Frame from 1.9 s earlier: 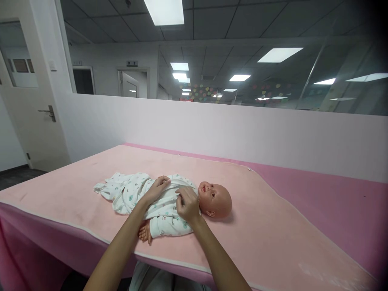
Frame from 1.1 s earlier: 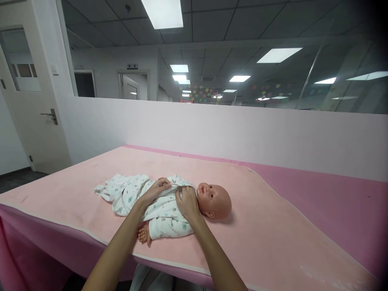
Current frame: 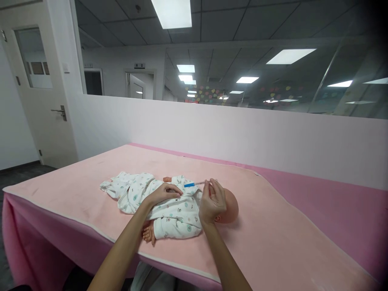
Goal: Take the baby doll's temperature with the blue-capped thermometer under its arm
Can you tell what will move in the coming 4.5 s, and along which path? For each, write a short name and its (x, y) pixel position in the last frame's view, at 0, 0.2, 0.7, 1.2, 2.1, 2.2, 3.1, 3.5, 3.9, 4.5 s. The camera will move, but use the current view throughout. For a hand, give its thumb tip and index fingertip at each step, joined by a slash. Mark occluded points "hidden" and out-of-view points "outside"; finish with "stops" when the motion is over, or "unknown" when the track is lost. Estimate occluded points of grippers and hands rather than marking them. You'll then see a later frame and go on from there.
blue-capped thermometer: (197, 184) (189, 187) (183, 182) (183, 182) (278, 274) (271, 266) (242, 245) stops
left hand: (181, 196)/(184, 195) (179, 191)/(182, 188) (169, 179)/(175, 178) (168, 180)/(174, 179) (185, 191)/(185, 194) (185, 192)/(184, 194) (195, 191)/(197, 192) (192, 190)/(194, 190) (191, 190)/(193, 189) (191, 199)/(195, 193)
right hand: (207, 184)/(210, 180) (195, 187)/(200, 182) (199, 186)/(197, 181) (201, 186)/(199, 181) (262, 273)/(257, 265) (258, 273)/(248, 264) (206, 208)/(202, 209) (192, 200)/(189, 196) (195, 198)/(190, 195) (197, 195)/(191, 193)

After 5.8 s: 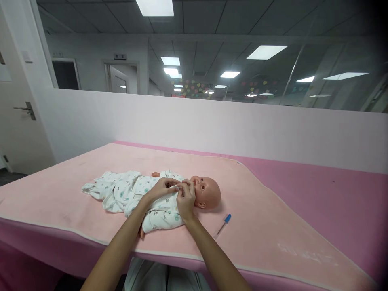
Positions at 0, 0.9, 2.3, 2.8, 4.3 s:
left hand: (179, 189)/(182, 185) (178, 189)/(181, 175) (178, 189)/(179, 176) (178, 190)/(181, 185) (175, 190)/(178, 185)

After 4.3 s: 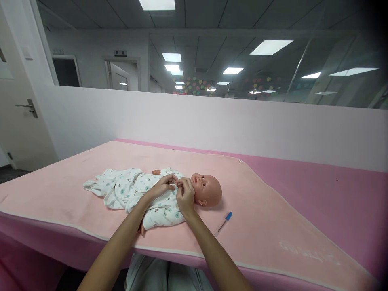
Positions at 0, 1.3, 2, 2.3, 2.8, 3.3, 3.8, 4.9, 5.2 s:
left hand: (176, 188)/(179, 182) (178, 188)/(180, 179) (165, 179)/(167, 183) (164, 194)/(166, 187) (164, 191)/(166, 188) (164, 191)/(168, 188) (163, 191)/(165, 189) (164, 190)/(164, 189) (163, 188)/(163, 192)
right hand: (182, 188)/(176, 185) (183, 186)/(178, 183) (172, 186)/(171, 188) stops

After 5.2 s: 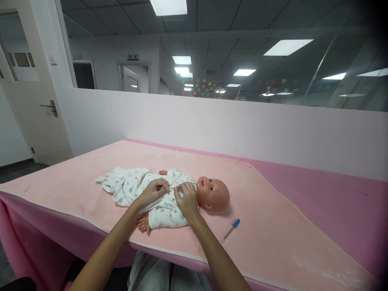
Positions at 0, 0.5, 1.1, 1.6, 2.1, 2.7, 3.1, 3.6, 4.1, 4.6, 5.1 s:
left hand: (169, 190)/(169, 194) (171, 191)/(171, 190) (171, 189)/(172, 192) (169, 186)/(171, 187) (170, 191)/(172, 190) (169, 191)/(170, 189) (156, 189)/(156, 190) (158, 192)/(161, 188) (157, 194)/(161, 185) (158, 191)/(161, 187) (158, 190)/(161, 187)
right hand: (177, 189)/(177, 191) (177, 188)/(176, 190) (177, 187)/(177, 190) (173, 191)/(174, 187) (175, 191)/(175, 190) (178, 189)/(176, 190) (174, 188)/(173, 188) (164, 187)/(166, 188) stops

